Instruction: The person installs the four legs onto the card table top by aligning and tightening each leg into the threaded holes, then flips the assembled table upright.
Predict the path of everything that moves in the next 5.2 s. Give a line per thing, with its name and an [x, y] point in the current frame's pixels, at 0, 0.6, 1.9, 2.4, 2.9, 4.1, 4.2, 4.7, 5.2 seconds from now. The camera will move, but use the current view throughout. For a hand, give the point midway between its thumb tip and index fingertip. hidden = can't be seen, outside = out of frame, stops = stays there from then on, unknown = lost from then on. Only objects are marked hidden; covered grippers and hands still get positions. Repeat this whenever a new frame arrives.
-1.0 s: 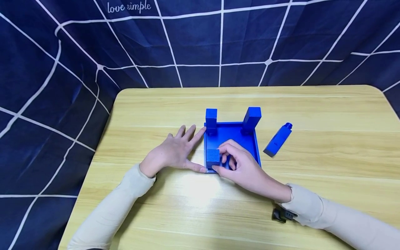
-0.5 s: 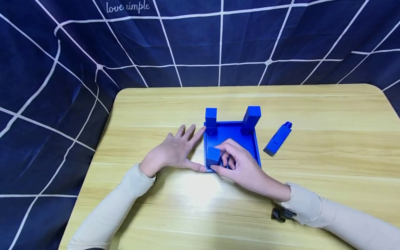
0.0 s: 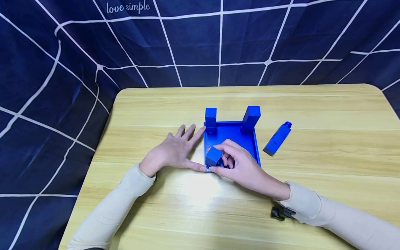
right hand: [216, 161] [220, 163] [220, 163] [220, 162] [221, 163] [233, 157] [237, 156] [262, 149] [277, 144]

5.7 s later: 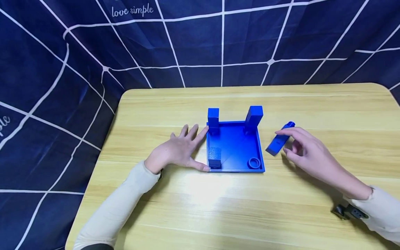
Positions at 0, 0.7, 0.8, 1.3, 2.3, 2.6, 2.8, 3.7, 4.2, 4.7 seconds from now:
blue table leg: [281, 139] [281, 144] [282, 144] [280, 146] [279, 143] [279, 141] [279, 140] [268, 148] [265, 153] [263, 155]
right hand: [288, 143] [290, 143] [290, 144] [288, 149] [289, 141] [289, 141] [288, 143] [277, 151] [275, 155] [273, 158]

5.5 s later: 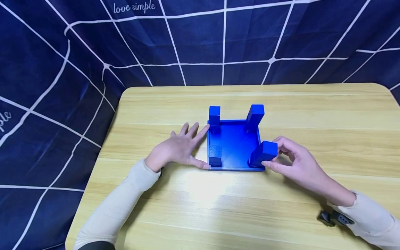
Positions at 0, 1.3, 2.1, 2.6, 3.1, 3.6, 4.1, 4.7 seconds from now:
right hand: [275, 161] [269, 161] [269, 160] [265, 159] [268, 163] [268, 162] [263, 158] [271, 164]

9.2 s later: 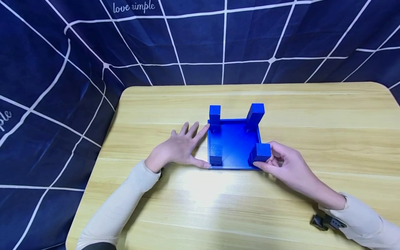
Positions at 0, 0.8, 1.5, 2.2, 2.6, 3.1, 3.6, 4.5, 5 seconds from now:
blue square table top: [235, 144] [235, 144] [235, 144] [235, 144] [235, 144] [235, 144] [236, 144] [238, 142] [241, 132]
blue table leg: [216, 155] [216, 155] [216, 155] [216, 155] [216, 155] [216, 155] [216, 155] [218, 157] [218, 163]
blue table leg: [260, 153] [262, 153] [261, 154] [261, 154] [262, 153] [262, 153] [261, 153] [264, 158] [266, 166]
right hand: [266, 164] [264, 160] [270, 164] [271, 164] [276, 160] [274, 140] [263, 139] [267, 141] [270, 136]

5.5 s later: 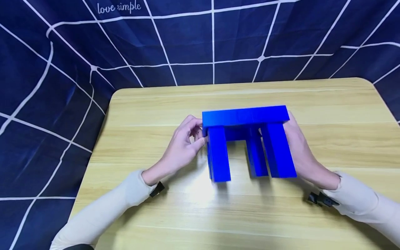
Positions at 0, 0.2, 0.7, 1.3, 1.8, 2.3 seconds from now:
blue square table top: [244, 122] [248, 128] [249, 132] [246, 134] [244, 133] hidden
blue table leg: [212, 165] [211, 156] hidden hidden hidden hidden
right hand: [275, 124] [277, 126] [280, 132] stops

